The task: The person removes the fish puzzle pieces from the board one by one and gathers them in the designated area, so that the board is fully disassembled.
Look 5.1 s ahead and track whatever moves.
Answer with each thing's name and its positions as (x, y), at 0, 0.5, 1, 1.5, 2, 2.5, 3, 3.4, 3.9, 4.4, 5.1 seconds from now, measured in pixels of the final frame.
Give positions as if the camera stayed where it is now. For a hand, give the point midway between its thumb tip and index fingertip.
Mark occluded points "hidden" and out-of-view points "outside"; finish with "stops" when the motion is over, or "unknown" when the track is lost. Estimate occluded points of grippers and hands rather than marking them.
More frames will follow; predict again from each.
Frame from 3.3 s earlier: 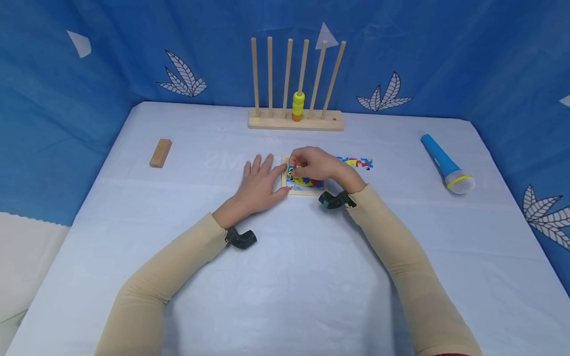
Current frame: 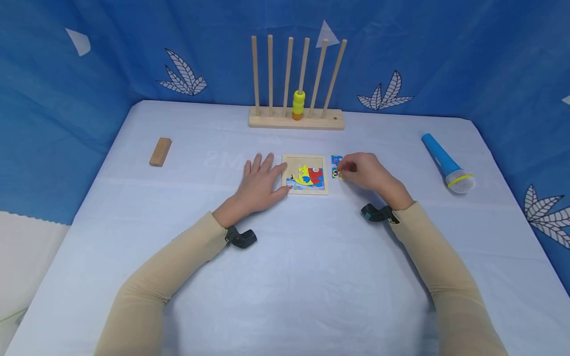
right hand: (342, 173) (339, 176) (339, 177) (340, 175) (346, 170) (334, 165) (302, 166) (301, 171) (299, 171) (301, 174) (299, 170)

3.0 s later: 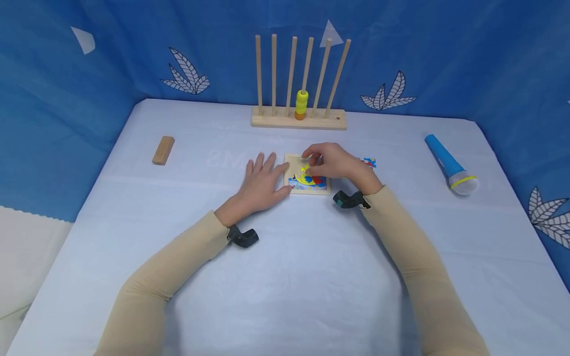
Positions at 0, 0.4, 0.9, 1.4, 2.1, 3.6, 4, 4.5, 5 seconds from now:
yellow fish-body puzzle piece: (305, 173) (305, 173) (307, 171) (308, 170) (306, 169) (358, 169) (356, 171) stops
right hand: (305, 166) (303, 171) (302, 171) (303, 174) (302, 170) (362, 166) (359, 167) stops

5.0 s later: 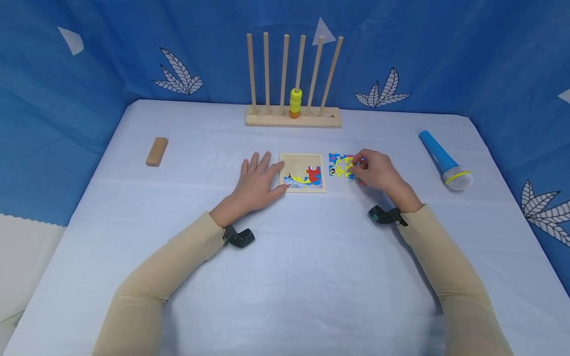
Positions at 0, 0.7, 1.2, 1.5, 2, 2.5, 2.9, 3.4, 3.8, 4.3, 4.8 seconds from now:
right hand: (353, 167) (353, 169) (351, 173) (351, 172) (352, 171) (349, 170) (316, 163) (310, 167) (310, 172) stops

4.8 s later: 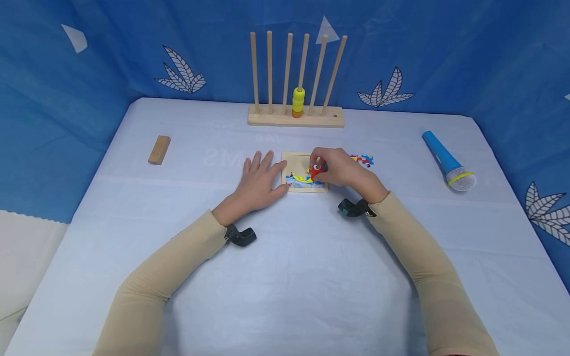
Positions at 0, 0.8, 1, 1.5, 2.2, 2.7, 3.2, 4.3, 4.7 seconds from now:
red fish-tail puzzle piece: (317, 169) (318, 168) (317, 167) (356, 159) (370, 168) stops
right hand: (312, 174) (314, 173) (315, 171) (356, 156) (373, 167) (370, 169) (368, 170) (370, 165) (344, 162)

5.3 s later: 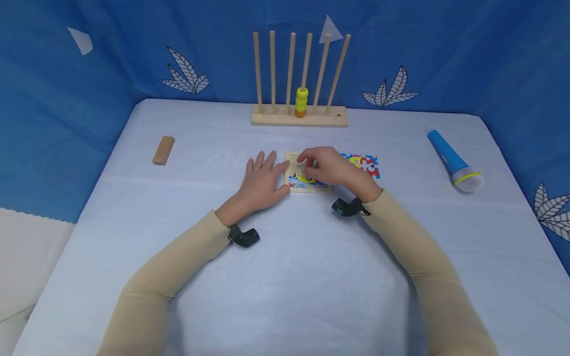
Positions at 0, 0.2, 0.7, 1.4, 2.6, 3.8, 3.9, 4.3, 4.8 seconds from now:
blue corner puzzle piece: (295, 182) (295, 182) (295, 180) (295, 179) (297, 177) (331, 173) (337, 174) (343, 182) (341, 182)
right hand: (299, 168) (294, 175) (292, 179) (292, 179) (296, 177) (331, 169) (336, 171) (343, 180) (341, 181)

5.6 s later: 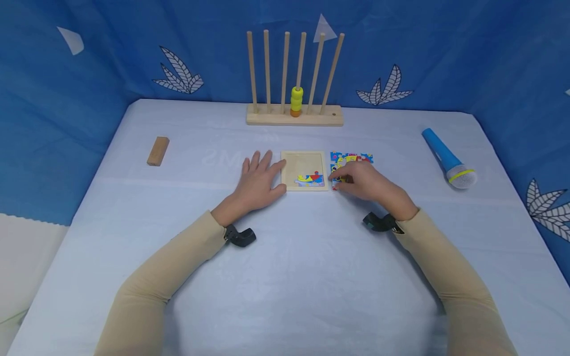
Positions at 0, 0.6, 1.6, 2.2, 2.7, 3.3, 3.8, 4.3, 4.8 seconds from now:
right hand: (334, 183) (338, 188) (340, 183) (339, 166) (306, 169) (303, 179) stops

